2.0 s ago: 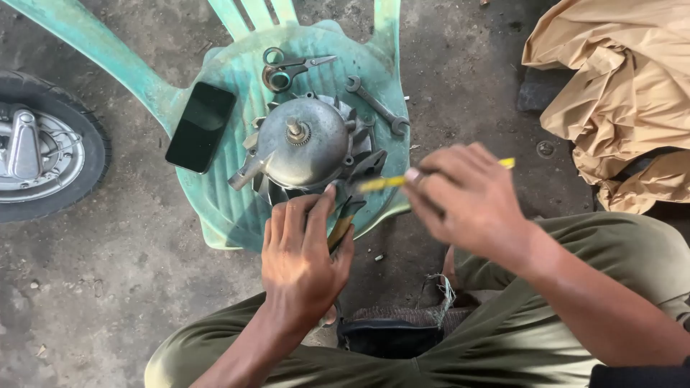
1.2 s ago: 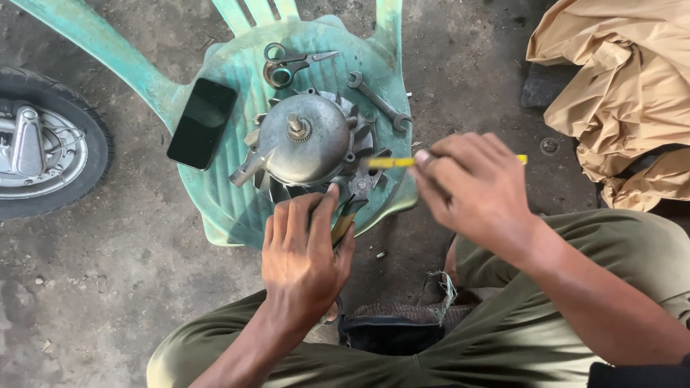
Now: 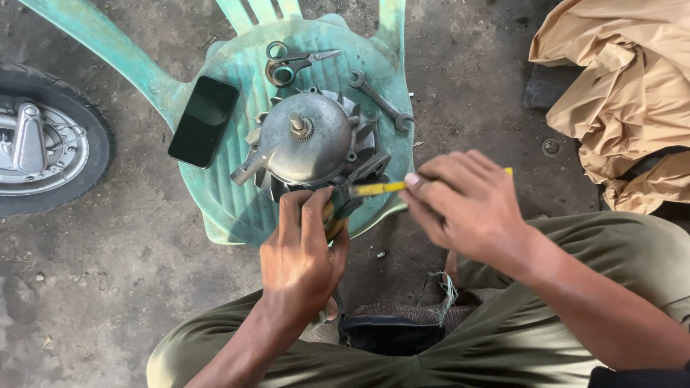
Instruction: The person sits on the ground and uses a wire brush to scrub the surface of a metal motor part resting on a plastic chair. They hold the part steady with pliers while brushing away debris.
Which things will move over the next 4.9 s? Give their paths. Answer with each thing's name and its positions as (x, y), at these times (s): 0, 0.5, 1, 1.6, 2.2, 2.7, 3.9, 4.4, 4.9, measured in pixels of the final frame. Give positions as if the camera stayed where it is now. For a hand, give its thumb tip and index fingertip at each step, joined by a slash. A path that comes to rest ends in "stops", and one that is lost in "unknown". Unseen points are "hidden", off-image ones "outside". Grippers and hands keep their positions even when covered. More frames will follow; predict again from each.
yellow-handled wire brush: (401, 185) (412, 173) (423, 161) (436, 151) (388, 214) (399, 197) (421, 171) (437, 156) (440, 158)
green and yellow pliers: (342, 207) (342, 210) (330, 204) (338, 216) (336, 215) (337, 210) (321, 205) (331, 226) (336, 219)
left hand: (341, 219)/(328, 187) (358, 234)/(330, 191) (335, 214)/(327, 194) (329, 219)/(330, 216) (329, 217)/(329, 212) (327, 222)/(326, 213) (299, 211)/(304, 191) (331, 252)/(330, 207) (332, 222)/(323, 194)
right hand: (408, 187)/(415, 193) (420, 175)/(425, 181) (431, 163)/(437, 165) (434, 157)/(445, 154) (393, 211)/(399, 218) (403, 197)/(412, 207) (427, 179)/(434, 180) (434, 161)/(443, 154) (427, 164)/(442, 157)

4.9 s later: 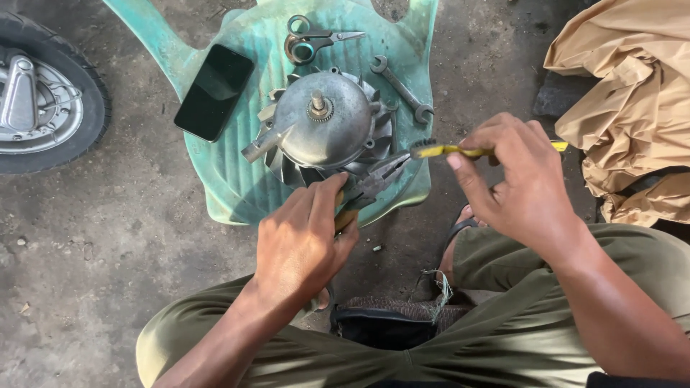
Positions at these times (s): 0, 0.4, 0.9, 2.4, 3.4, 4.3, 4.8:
yellow-handled wire brush: (466, 151) (441, 165) (413, 183) (422, 174) (418, 182) (423, 181) (412, 190)
green and yellow pliers: (351, 205) (355, 205) (362, 207) (361, 207) (365, 210) stops
left hand: (346, 208)/(341, 178) (352, 209)/(344, 182) (357, 217)/(350, 185) (363, 221)/(350, 187) (368, 224)/(353, 187) stops
right hand: (451, 156)/(469, 151) (426, 161)/(455, 172) (400, 185)/(427, 196) (422, 173)/(437, 180) (414, 183)/(429, 191) (414, 181)/(434, 181) (402, 191)/(421, 191)

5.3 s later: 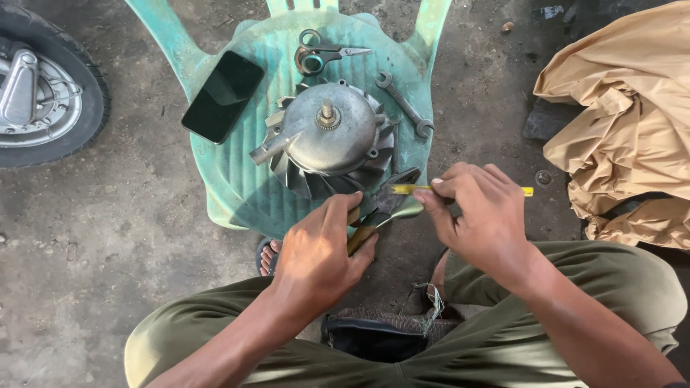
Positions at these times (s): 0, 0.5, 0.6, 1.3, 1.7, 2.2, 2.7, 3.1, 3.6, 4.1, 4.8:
yellow-handled wire brush: (425, 190) (409, 210) (422, 195) (425, 190) (415, 202) (422, 195) (412, 208) (438, 188) (428, 180) (425, 200) (409, 210)
green and yellow pliers: (367, 219) (365, 218) (365, 218) (365, 217) (365, 217) (367, 218) (366, 219) (371, 211) (356, 201) (362, 202) (367, 199)
left hand: (371, 236)/(358, 196) (371, 235)/(359, 196) (371, 234)/(357, 196) (370, 235)/(357, 196) (370, 234)/(357, 196) (372, 235)/(358, 196) (371, 236)/(358, 195) (380, 237)/(357, 197) (364, 206)/(359, 198) (380, 211)/(355, 196) (389, 210)/(354, 189)
right hand: (419, 189)/(436, 191) (400, 212)/(417, 210) (416, 196)/(431, 196) (417, 194)/(432, 196) (410, 205)/(424, 206) (417, 197)/(433, 195) (403, 211)/(419, 211) (427, 185)/(446, 182) (437, 180)/(452, 181) (418, 205)/(428, 190) (367, 275)/(409, 191)

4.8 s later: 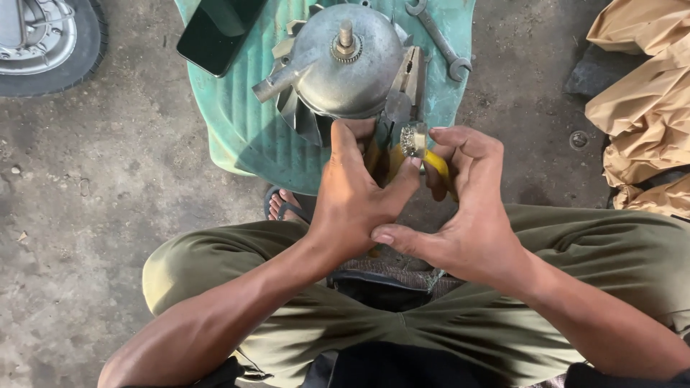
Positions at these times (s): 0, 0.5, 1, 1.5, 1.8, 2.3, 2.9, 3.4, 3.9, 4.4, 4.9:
yellow-handled wire brush: (438, 164) (458, 151) (446, 159) (465, 146) (453, 147) (477, 130) (468, 131) (432, 149) (431, 165) (451, 136) (464, 125)
green and yellow pliers: (388, 149) (393, 146) (397, 148) (401, 149) (407, 141) (442, 119) (433, 111) (406, 102) (409, 115) (410, 114) (411, 126)
left hand: (413, 163)/(373, 136) (419, 158)/(380, 135) (424, 163)/(384, 138) (426, 162)/(390, 139) (409, 152)/(397, 134) (421, 166)/(421, 126) (455, 207)/(429, 159) (396, 182)/(378, 153) (403, 198)/(385, 173) (404, 205)/(386, 185) (403, 209)/(378, 190)
right hand: (382, 234)/(440, 141) (414, 216)/(461, 126) (385, 232)/(448, 139) (418, 200)/(466, 134) (427, 176)/(438, 144) (451, 147)/(471, 133) (448, 155)/(461, 119) (441, 162)/(449, 170) (442, 173)/(447, 184) (457, 156)/(466, 167) (471, 132)/(480, 142)

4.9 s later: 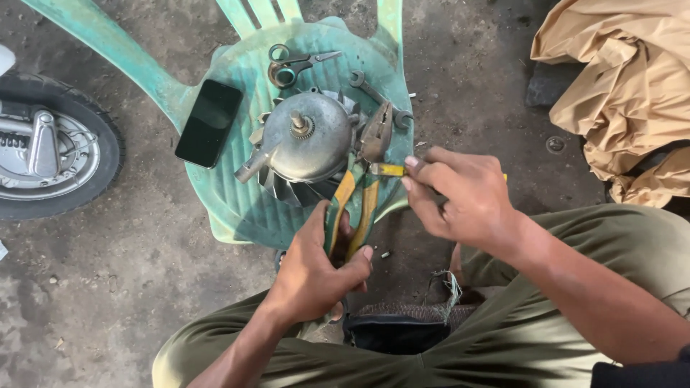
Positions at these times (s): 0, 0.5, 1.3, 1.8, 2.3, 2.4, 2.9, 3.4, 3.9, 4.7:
yellow-handled wire brush: (401, 170) (396, 179) (388, 201) (375, 220) (390, 187) (373, 223) (392, 184) (384, 194) (371, 220) (365, 234)
green and yellow pliers: (359, 180) (352, 180) (350, 180) (349, 184) (352, 182) (351, 183) (349, 181) (350, 185) (343, 179) (336, 176)
left hand: (369, 250)/(344, 238) (362, 249)/(338, 237) (361, 250)/(335, 238) (358, 247)/(332, 237) (360, 247)/(336, 238) (359, 245)/(330, 232) (360, 250)/(339, 242) (335, 256)/(338, 236) (329, 256)/(331, 236) (330, 254)/(332, 229)
right hand: (407, 175)/(418, 181) (407, 181)/(415, 201) (395, 202)/(410, 221) (385, 219)/(395, 223) (401, 188)/(409, 204) (384, 220)/(399, 229) (403, 186)/(415, 205) (394, 191)/(403, 208) (383, 220)/(389, 235) (372, 235)/(380, 234)

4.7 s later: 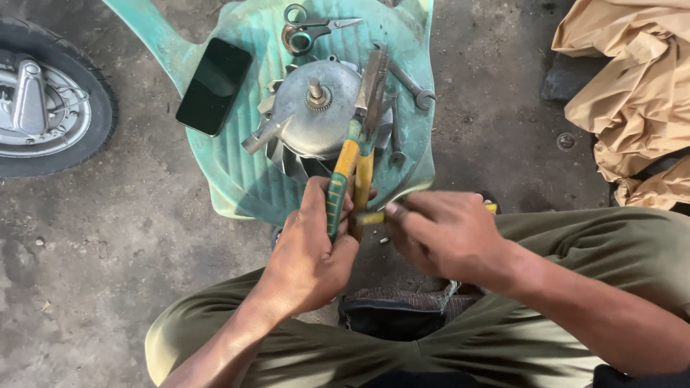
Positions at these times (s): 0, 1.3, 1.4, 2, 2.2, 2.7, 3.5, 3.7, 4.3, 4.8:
yellow-handled wire brush: (383, 217) (377, 222) (374, 224) (372, 239) (370, 231) (366, 236) (472, 215) (469, 214) (421, 190) (419, 166)
green and yellow pliers: (355, 152) (326, 184) (323, 187) (325, 190) (328, 187) (320, 190) (319, 196) (315, 196) (319, 186) (359, 192)
left hand: (343, 236)/(346, 209) (337, 229)/(355, 207) (338, 232)/(352, 211) (346, 203)/(345, 228) (340, 196)/(360, 190) (337, 204)/(352, 223) (347, 191)/(322, 239) (349, 200)/(319, 246) (341, 202)/(326, 238) (372, 221)/(340, 176)
right hand: (390, 218)/(398, 218) (389, 219)/(390, 221) (386, 222)/(389, 223) (378, 239)/(387, 238) (383, 231)/(380, 226) (374, 234)/(385, 240) (375, 237)/(404, 247) (386, 246)/(399, 254) (417, 195)/(419, 192) (419, 176)/(430, 178)

